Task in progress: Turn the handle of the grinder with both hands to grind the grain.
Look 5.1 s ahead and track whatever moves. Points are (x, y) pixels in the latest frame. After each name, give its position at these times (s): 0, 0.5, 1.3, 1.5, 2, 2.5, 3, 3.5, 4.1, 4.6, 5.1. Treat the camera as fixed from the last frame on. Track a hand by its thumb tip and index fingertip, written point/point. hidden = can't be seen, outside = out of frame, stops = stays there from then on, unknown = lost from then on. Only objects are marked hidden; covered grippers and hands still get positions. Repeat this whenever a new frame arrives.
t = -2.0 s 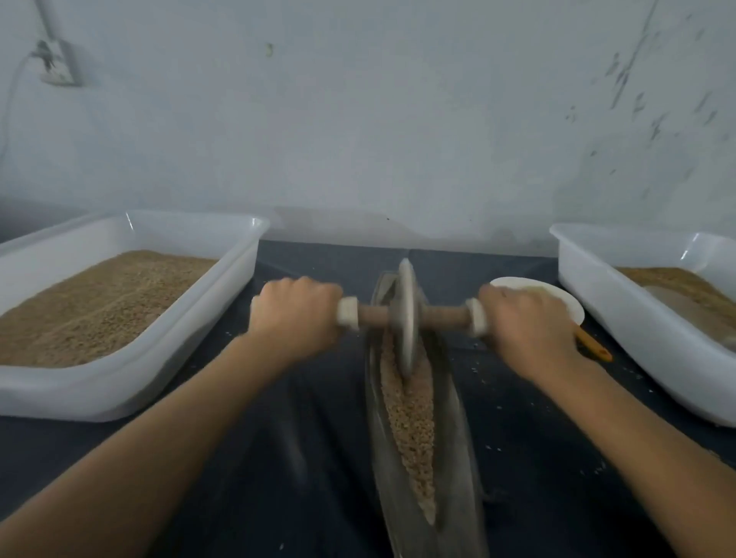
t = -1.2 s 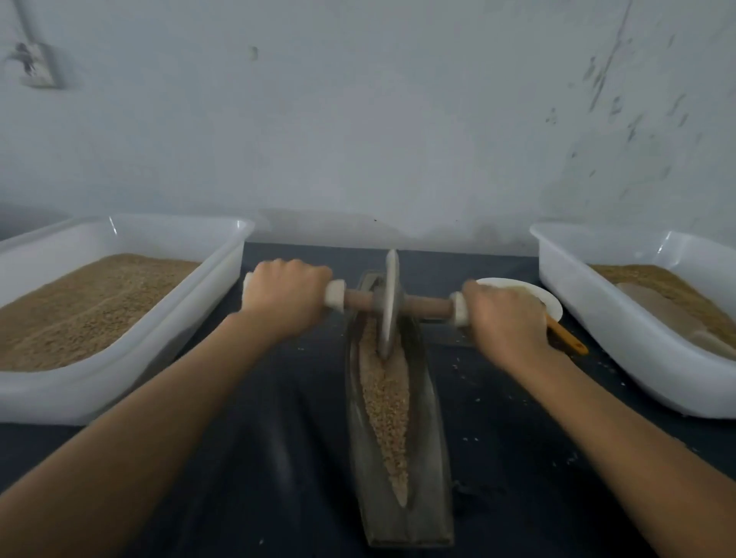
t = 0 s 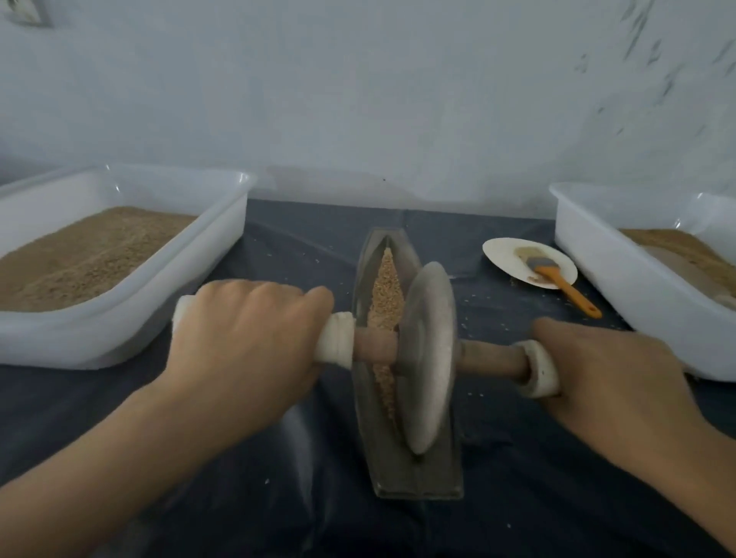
metal grinding wheel with wooden axle handles: (425, 354) (403, 295) (401, 303) (404, 353) (379, 269) (399, 290) (405, 354) (390, 280) (389, 258) (395, 325) (404, 320)
left hand: (294, 357)/(292, 333) (321, 295)/(314, 284) (314, 314)/(310, 292) (306, 371)/(287, 344) (326, 277)/(310, 274) (328, 280)/(315, 272) (300, 388)/(291, 342) (330, 286)/(317, 278) (336, 262)/(319, 262) (316, 329)/(300, 316) (310, 325)/(307, 306)
right hand: (534, 406)/(548, 372) (488, 313)/(500, 303) (483, 322)/(500, 307) (543, 416)/(542, 355) (459, 267)/(455, 250) (461, 301)/(467, 287) (527, 417)/(522, 367) (464, 289)/(468, 269) (464, 274)/(467, 255) (490, 354)/(491, 323) (491, 354)/(502, 331)

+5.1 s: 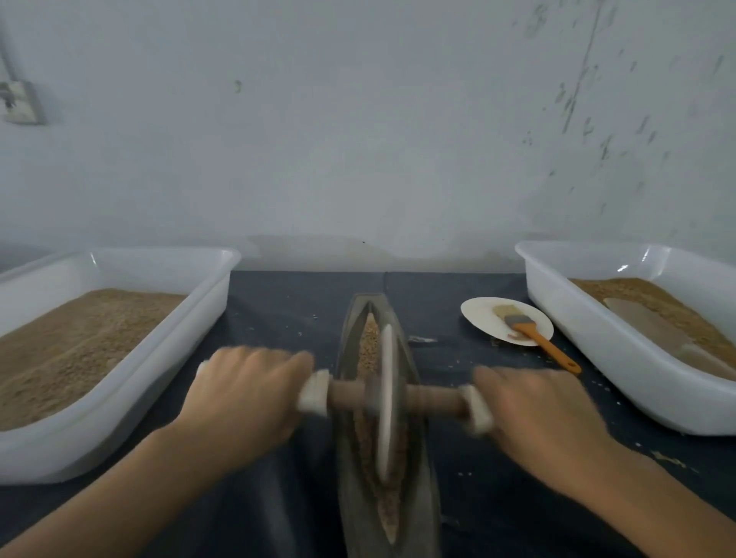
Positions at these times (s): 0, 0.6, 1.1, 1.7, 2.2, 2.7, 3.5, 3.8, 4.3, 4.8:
metal grinding wheel with wooden axle handles: (389, 398) (373, 340) (378, 344) (388, 402) (379, 422) (380, 325) (375, 348) (384, 448) (370, 384) (382, 333)
left hand: (293, 410)/(289, 394) (310, 339)/(294, 343) (308, 355)/(294, 348) (305, 415)/(284, 405) (297, 438)/(284, 419) (318, 324)/(309, 321) (313, 354)/(298, 348) (312, 455)/(306, 426) (313, 393)/(295, 390) (323, 324)/(312, 319)
right hand: (478, 426)/(486, 402) (451, 342)/(454, 329) (445, 339)/(449, 330) (456, 401)/(467, 388) (494, 458)/(475, 410) (440, 328)/(438, 314) (450, 360)/(446, 335) (494, 481)/(478, 432) (456, 387)/(446, 356) (448, 348)/(448, 332)

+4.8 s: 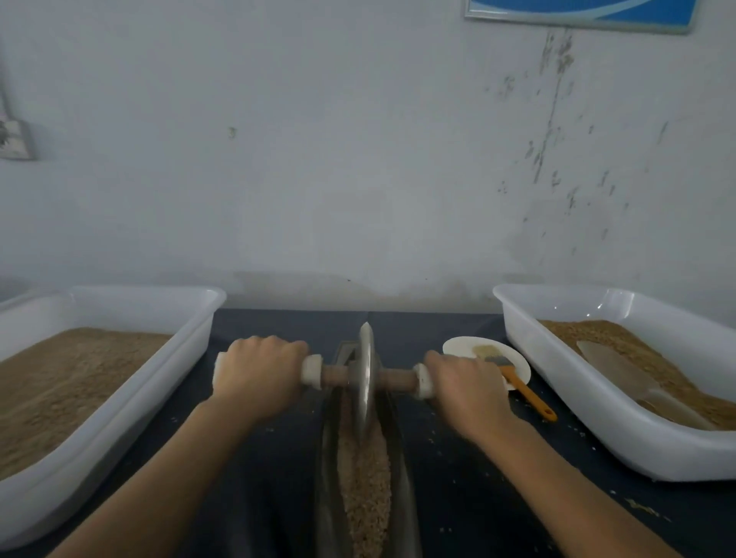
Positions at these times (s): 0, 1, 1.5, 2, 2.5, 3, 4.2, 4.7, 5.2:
metal grinding wheel with wooden axle handles: (365, 377) (372, 441) (358, 369) (365, 481) (370, 443) (354, 374) (376, 492) (366, 422) (363, 372)
left hand: (306, 368)/(295, 363) (278, 463)/(280, 438) (298, 372)/(285, 370) (279, 509)/(261, 493) (287, 449)/(279, 433) (296, 382)/(290, 375) (280, 499)/(268, 491) (288, 426)/(281, 416) (297, 369)/(292, 363)
right hand: (430, 392)/(429, 376) (442, 466)/(454, 444) (429, 367)/(429, 356) (508, 521)/(482, 466) (466, 478)/(459, 443) (408, 374)/(407, 358) (451, 491)/(450, 467) (426, 450)/(429, 421) (415, 383)/(421, 367)

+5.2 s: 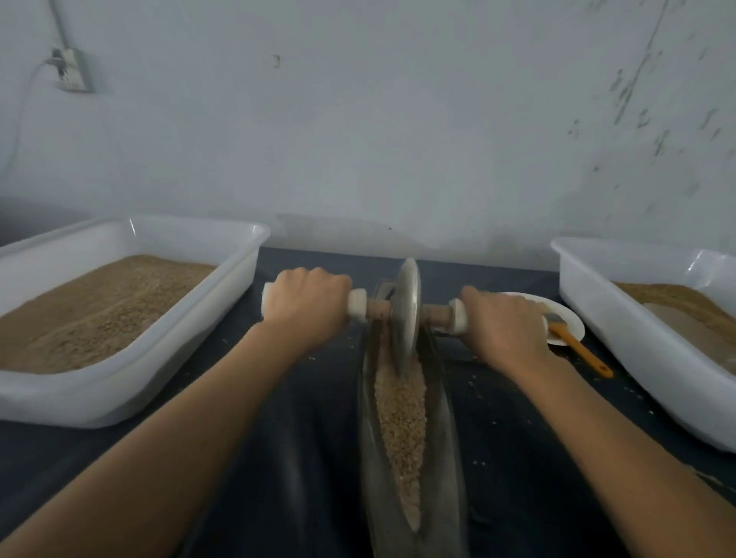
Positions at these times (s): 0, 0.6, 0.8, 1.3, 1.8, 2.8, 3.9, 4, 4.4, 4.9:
metal grinding wheel with wooden axle handles: (406, 313) (403, 356) (406, 309) (401, 362) (426, 414) (410, 354) (416, 356) (416, 406) (406, 312) (418, 412)
left hand: (340, 304)/(335, 298) (328, 358)/(314, 350) (341, 302)/(334, 296) (325, 372)/(305, 362) (296, 413)/(291, 403) (336, 351)/(322, 342) (329, 361)/(328, 341) (300, 429)/(303, 400) (343, 305)/(334, 298) (286, 446)/(296, 396)
right hand: (459, 328)/(468, 313) (480, 370)/(486, 351) (459, 321)/(470, 310) (500, 384)/(503, 365) (521, 461)/(531, 429) (498, 384)/(506, 366) (485, 381)/(495, 363) (531, 438)/(531, 413) (476, 322)/(479, 312) (541, 474)/(525, 421)

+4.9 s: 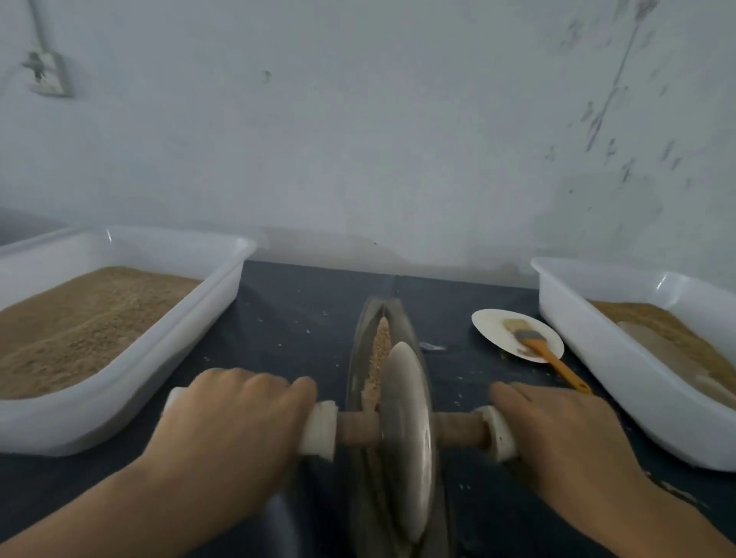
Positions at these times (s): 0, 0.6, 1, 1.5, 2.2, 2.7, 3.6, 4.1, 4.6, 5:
metal grinding wheel with wooden axle handles: (406, 433) (405, 428) (394, 330) (411, 434) (420, 451) (401, 357) (402, 439) (384, 337) (393, 358) (405, 416)
left hand: (270, 471)/(283, 419) (291, 453)/(299, 419) (330, 320)/(322, 316) (299, 439)/(300, 414) (267, 449)/(282, 436) (329, 356)/(326, 337) (321, 442)/(315, 404) (331, 337)/(316, 335) (325, 354)/(314, 345) (304, 433)/(302, 405)
right hand: (526, 494)/(511, 441) (524, 479)/(519, 441) (456, 340)/(460, 331) (498, 472)/(503, 438) (546, 523)/(541, 473) (460, 380)/(460, 363) (510, 485)/(498, 432) (449, 342)/(448, 323) (454, 369)/(457, 355) (485, 457)/(492, 422)

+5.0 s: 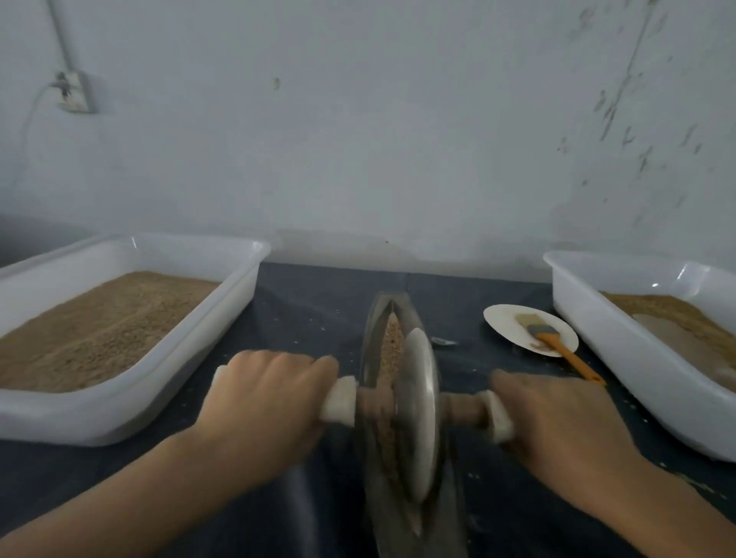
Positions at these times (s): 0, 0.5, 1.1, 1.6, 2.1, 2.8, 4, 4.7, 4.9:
metal grinding wheel with wooden axle handles: (416, 408) (385, 319) (405, 353) (435, 436) (414, 362) (411, 356) (408, 355) (406, 379) (399, 328)
left hand: (320, 425)/(317, 398) (342, 326)/(327, 326) (337, 354)/(326, 344) (284, 467)/(288, 435) (337, 353)/(331, 346) (339, 351)/(332, 340) (337, 348)/(326, 338) (332, 375)/(316, 367) (341, 326)/(330, 324)
right hand: (497, 448)/(502, 414) (448, 317)/(447, 305) (463, 363)/(469, 349) (528, 484)/(523, 439) (473, 376)/(486, 368) (473, 376)/(483, 365) (474, 366)/(479, 353) (487, 398)/(489, 376) (463, 333)/(467, 322)

